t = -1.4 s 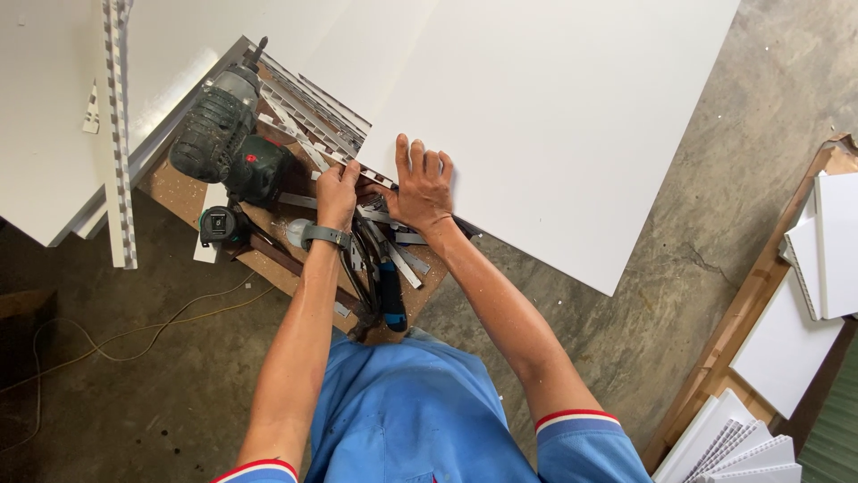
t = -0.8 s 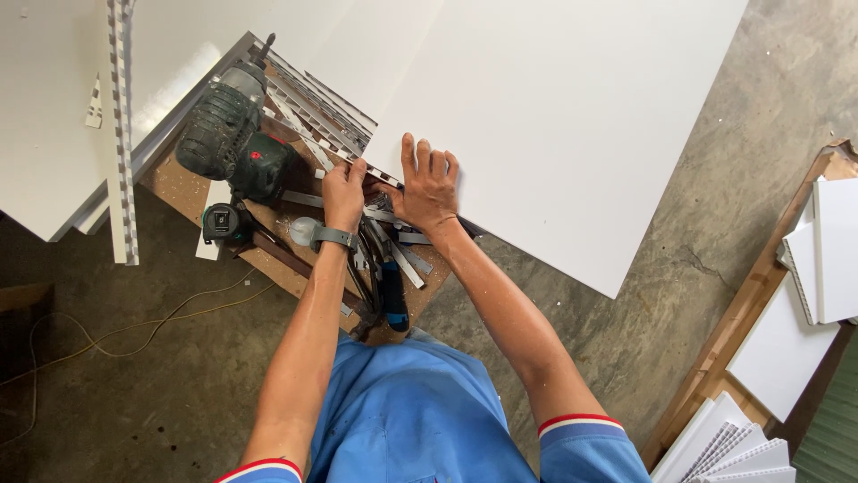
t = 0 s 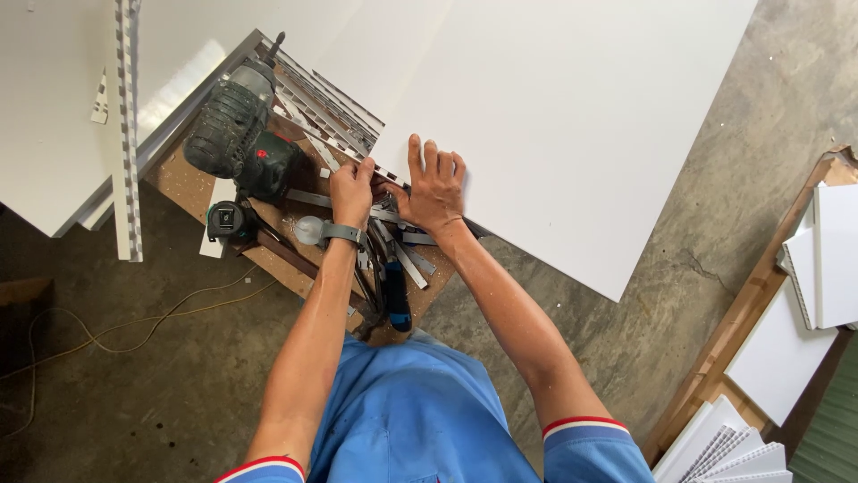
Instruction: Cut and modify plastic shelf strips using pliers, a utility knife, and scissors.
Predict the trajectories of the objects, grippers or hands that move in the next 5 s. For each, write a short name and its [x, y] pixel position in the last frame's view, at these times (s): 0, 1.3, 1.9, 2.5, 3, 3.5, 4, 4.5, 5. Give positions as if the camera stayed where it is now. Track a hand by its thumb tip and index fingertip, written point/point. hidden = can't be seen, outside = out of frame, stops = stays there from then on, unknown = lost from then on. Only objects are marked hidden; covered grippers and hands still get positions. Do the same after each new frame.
left hand: [368, 157]/[377, 168] [384, 167]/[383, 164] [372, 155]/[383, 170] [369, 159]/[381, 170] [374, 157]/[384, 165] [378, 157]/[381, 170] [378, 155]/[379, 167] [386, 164]/[380, 164] [385, 163]/[381, 164]

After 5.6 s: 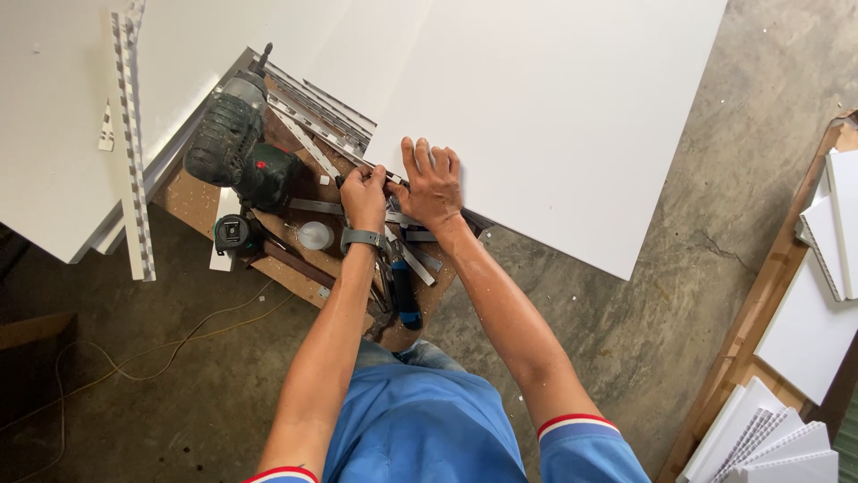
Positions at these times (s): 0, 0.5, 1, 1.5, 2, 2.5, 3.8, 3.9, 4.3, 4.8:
white notched plastic strip: [338, 144] [344, 148] [369, 154] [275, 319] [267, 339] [290, 345] [350, 363] [350, 363] [349, 365] [338, 370]
blue and black utility knife: [404, 287] [404, 287] [404, 287] [407, 278] [394, 292] [419, 302] [450, 360] [448, 361] [446, 370] [439, 375]
left hand: [380, 164]/[378, 168] [381, 165]/[381, 169] [416, 205]/[419, 200] [366, 310]/[366, 299] [308, 312]/[313, 308] [332, 326]/[340, 323] [392, 328]/[392, 327] [394, 330]/[394, 330] [391, 337]/[393, 341] [386, 340]/[385, 341]
right hand: [389, 186]/[409, 139] [394, 190]/[412, 139] [414, 278]/[428, 257] [393, 288]/[421, 253] [398, 316]/[419, 277] [419, 311]/[425, 290] [447, 361]/[447, 346] [446, 362]/[445, 347] [445, 368]/[443, 353] [437, 374]/[437, 357]

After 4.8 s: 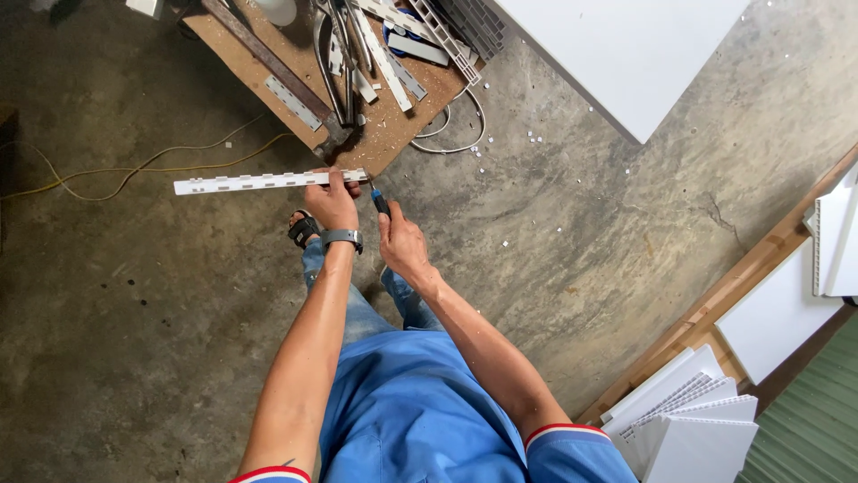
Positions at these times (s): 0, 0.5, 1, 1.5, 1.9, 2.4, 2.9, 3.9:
white notched plastic strip: [271, 181] [271, 186] [277, 194] [281, 185] [293, 198] [288, 201] [292, 208] [293, 210]
left hand: [334, 168]/[333, 170] [333, 166]/[336, 169] [333, 170]/[335, 172] [332, 173]/[331, 202] [352, 175]/[335, 183] [350, 176]/[339, 189] [352, 178]/[343, 189] [354, 184]/[346, 195]

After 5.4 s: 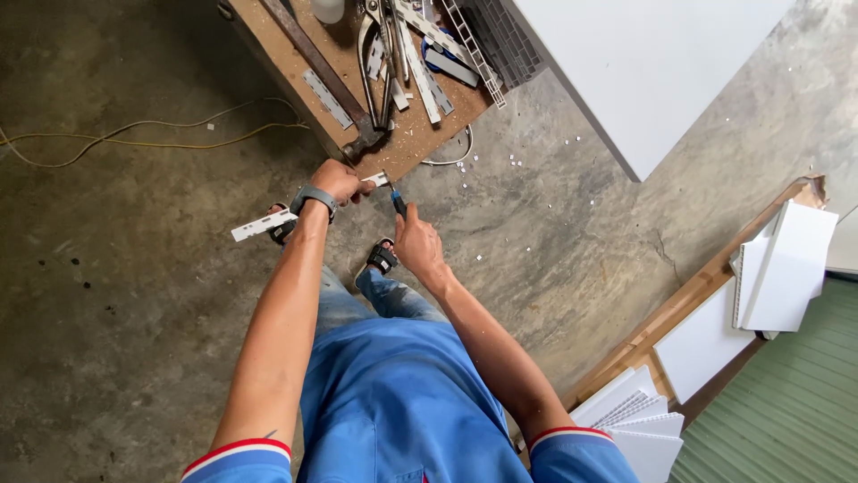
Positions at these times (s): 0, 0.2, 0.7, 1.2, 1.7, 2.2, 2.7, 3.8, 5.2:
white notched plastic strip: [310, 205] [311, 207] [317, 214] [313, 216] [315, 217] [316, 218] [317, 216] [318, 220] [324, 225]
right hand: [399, 216]/[408, 210] [398, 219]/[410, 206] [396, 221]/[405, 212] [396, 223]/[407, 215] [393, 226]/[409, 209] [404, 221]/[414, 211] [400, 225]/[411, 214] [400, 219]/[412, 191] [407, 210]/[407, 199]

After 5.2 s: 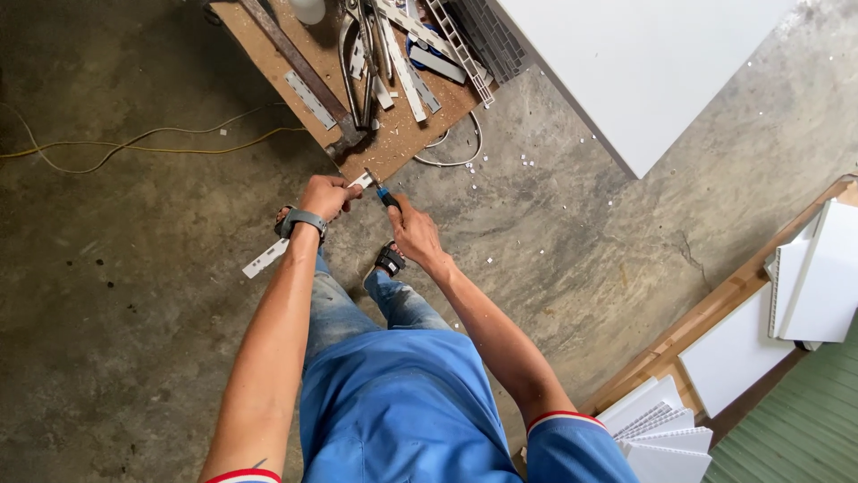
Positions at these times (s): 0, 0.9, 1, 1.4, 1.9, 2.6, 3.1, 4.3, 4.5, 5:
white notched plastic strip: [308, 224] [309, 224] [311, 227] [313, 229] [328, 227] [357, 240] [355, 252] [265, 89] [312, 35] [400, 34]
blue and black utility knife: [389, 201] [392, 204] [390, 204] [389, 199] [397, 184] [432, 233] [439, 179] [425, 109] [422, 118] [401, 124]
left hand: [359, 187]/[357, 197] [362, 188]/[359, 201] [362, 188]/[359, 200] [359, 187]/[358, 198] [366, 172]/[360, 180] [374, 204]/[386, 208] [379, 218]/[387, 221] [342, 54]/[363, 38] [386, 23]/[416, 17] [414, 66]/[448, 52]
right hand: [391, 208]/[393, 197] [390, 214]/[400, 204] [389, 214]/[399, 206] [389, 211]/[397, 192] [393, 198]/[401, 176] [429, 232]/[414, 206] [404, 199]/[403, 192] [406, 124]/[432, 97] [408, 115]/[436, 100] [451, 91]/[448, 82]

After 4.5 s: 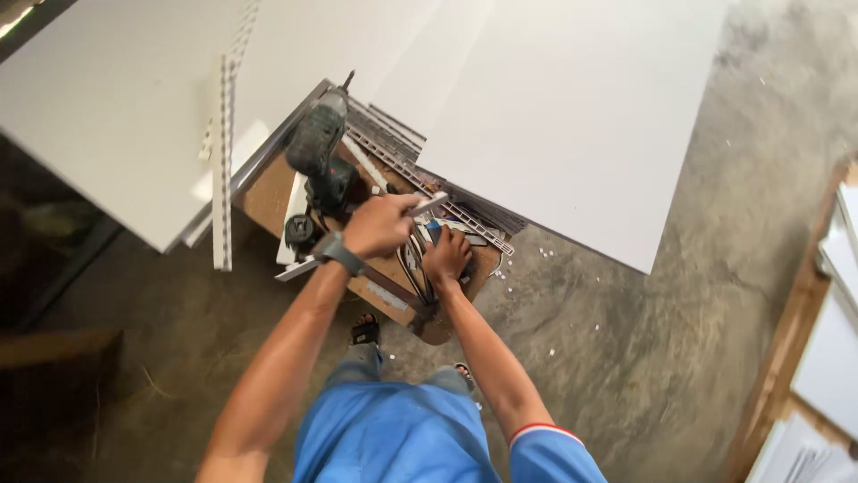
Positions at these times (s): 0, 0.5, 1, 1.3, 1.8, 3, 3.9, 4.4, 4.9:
white notched plastic strip: [365, 236] [412, 201] [375, 170] [373, 160] [371, 154] [366, 152] [369, 156] stops
left hand: [408, 214]/[424, 201] [428, 219]/[449, 204] [382, 168]/[384, 176] [379, 155]/[380, 163] [378, 150]/[378, 157] [385, 158]/[374, 153] [389, 160]/[378, 157] stops
right hand: [430, 242]/[447, 225] [458, 225]/[454, 218] [421, 186]/[418, 180] [417, 172]/[410, 173] [414, 169]/[407, 172] [413, 174]/[402, 170] [418, 172]/[408, 171] [418, 175]/[410, 172] [420, 176]/[412, 176]

